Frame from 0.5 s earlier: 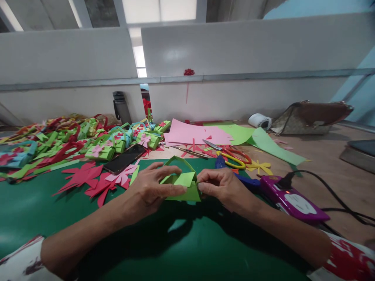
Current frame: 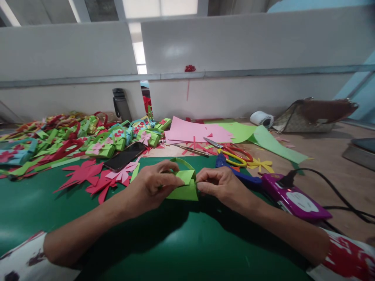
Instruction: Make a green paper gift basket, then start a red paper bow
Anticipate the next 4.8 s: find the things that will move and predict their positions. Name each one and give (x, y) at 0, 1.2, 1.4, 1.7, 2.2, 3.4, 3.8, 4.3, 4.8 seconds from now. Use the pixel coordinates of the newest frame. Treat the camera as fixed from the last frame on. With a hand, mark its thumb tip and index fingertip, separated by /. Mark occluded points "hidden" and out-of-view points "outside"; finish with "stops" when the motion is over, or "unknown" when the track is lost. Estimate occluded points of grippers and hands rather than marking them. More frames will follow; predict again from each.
left hand: (174, 184)/(184, 187) (181, 186)/(176, 193) (179, 187)/(178, 194) (179, 195)/(177, 197) (179, 191)/(181, 198) (171, 197)/(169, 208) (175, 202)/(176, 207) (180, 209)/(180, 208) (170, 199)/(174, 198)
right hand: (197, 186)/(200, 192) (197, 192)/(199, 197) (198, 192)/(198, 197) (197, 191)/(199, 195) (200, 187)/(195, 187) (200, 186)/(200, 197) (199, 189)/(196, 195) (201, 187)/(199, 196) (200, 185)/(201, 195)

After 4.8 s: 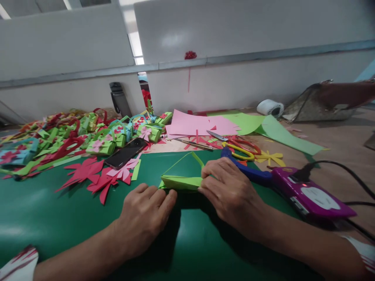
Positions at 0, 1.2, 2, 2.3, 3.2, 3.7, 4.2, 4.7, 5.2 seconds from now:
green paper gift basket: (182, 183) (185, 178) (184, 179) (184, 180) (184, 179) (184, 178) (182, 179) (186, 177) (190, 183)
left hand: (172, 199)/(176, 197) (174, 185)/(181, 165) (174, 182)/(183, 168) (174, 187)/(184, 171) (178, 194)/(189, 171) (183, 180)/(182, 169) (173, 173)/(178, 168) (180, 179)/(177, 163) (179, 187)/(189, 171)
right hand: (204, 183)/(205, 194) (206, 176)/(208, 185) (206, 176)/(191, 174) (205, 179)/(192, 174) (204, 184)/(192, 177) (201, 190)/(189, 179) (198, 182)/(188, 168) (202, 178)/(194, 163) (193, 186)/(191, 167)

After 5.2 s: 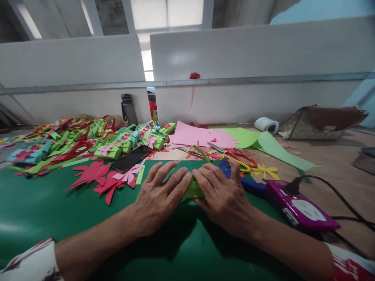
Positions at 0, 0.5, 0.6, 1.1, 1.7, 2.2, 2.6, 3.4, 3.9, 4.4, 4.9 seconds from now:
green paper gift basket: (192, 188) (188, 190) (189, 190) (191, 193) (195, 191) (195, 193) (193, 194) (194, 199) (192, 196) (190, 197) (191, 199)
left hand: (181, 191)/(191, 177) (176, 193)/(185, 181) (175, 195)/(185, 183) (177, 203)/(189, 188) (179, 200)/(190, 183) (178, 199)/(191, 184) (175, 197)/(188, 190) (191, 210)/(192, 186) (193, 214)/(194, 181) (190, 200)/(195, 182) (190, 201)/(192, 185)
right hand: (194, 190)/(193, 173) (196, 196)/(189, 181) (201, 194)/(190, 182) (209, 199)/(194, 192) (212, 200)/(214, 207) (212, 196)/(214, 200) (212, 202)/(214, 204) (207, 205)/(211, 208) (206, 198)/(212, 208) (205, 198)/(210, 205) (203, 199)/(205, 200)

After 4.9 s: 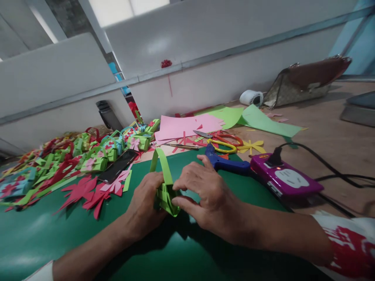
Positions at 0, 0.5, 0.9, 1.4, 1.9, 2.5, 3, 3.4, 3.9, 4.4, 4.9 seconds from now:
green paper gift basket: (167, 197) (168, 201) (169, 203) (166, 202) (167, 203) (161, 202) (163, 207) (164, 205) (164, 200) (166, 202) (169, 204)
left hand: (172, 197)/(170, 181) (175, 198)/(175, 180) (176, 197)/(178, 186) (164, 194)/(169, 191) (161, 196)/(168, 194) (168, 195)/(161, 195) (170, 202)/(162, 200) (166, 195)/(168, 196) (169, 197)/(166, 188) (171, 197)/(171, 191) (172, 197)/(173, 194)
right hand: (175, 195)/(177, 195) (173, 198)/(169, 198) (174, 195)/(173, 201) (180, 195)/(177, 202) (182, 195)/(181, 207) (165, 212)/(177, 206) (170, 208)/(176, 204) (176, 203)/(172, 195) (174, 206)/(170, 194) (174, 201)/(175, 198) (172, 197)/(179, 202)

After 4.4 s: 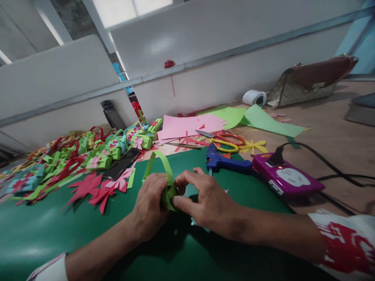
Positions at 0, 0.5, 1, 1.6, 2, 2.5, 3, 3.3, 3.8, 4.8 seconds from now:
green paper gift basket: (169, 197) (172, 200) (171, 194) (168, 193) (169, 193) (169, 193) (173, 195) (172, 190) (175, 181) (172, 181)
left hand: (173, 194)/(174, 188) (174, 194)/(175, 190) (169, 197)/(170, 180) (167, 193)/(168, 179) (167, 193)/(168, 179) (167, 194)/(169, 179) (173, 195)/(174, 181) (168, 192)/(170, 177) (170, 187)/(169, 172) (157, 188)/(162, 173)
right hand: (177, 197)/(178, 194) (175, 194)/(182, 198) (178, 186)/(182, 192) (183, 199)/(176, 192) (184, 197)/(176, 190) (181, 199)/(176, 190) (175, 190)/(176, 187) (181, 172)/(179, 179) (173, 194)/(170, 179) (180, 179)/(175, 165)

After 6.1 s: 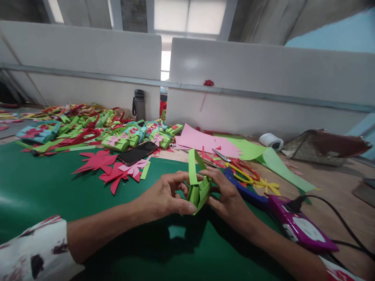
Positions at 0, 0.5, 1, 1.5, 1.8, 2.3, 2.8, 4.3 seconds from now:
green paper gift basket: (199, 192) (198, 194) (197, 194) (200, 187) (199, 187) (200, 187) (198, 177) (194, 187)
left hand: (200, 209)/(204, 181) (198, 204)/(202, 183) (198, 189)/(197, 186) (197, 197)/(200, 176) (196, 201)/(200, 174) (195, 202)/(200, 173) (190, 173)/(194, 168) (182, 186)/(180, 165)

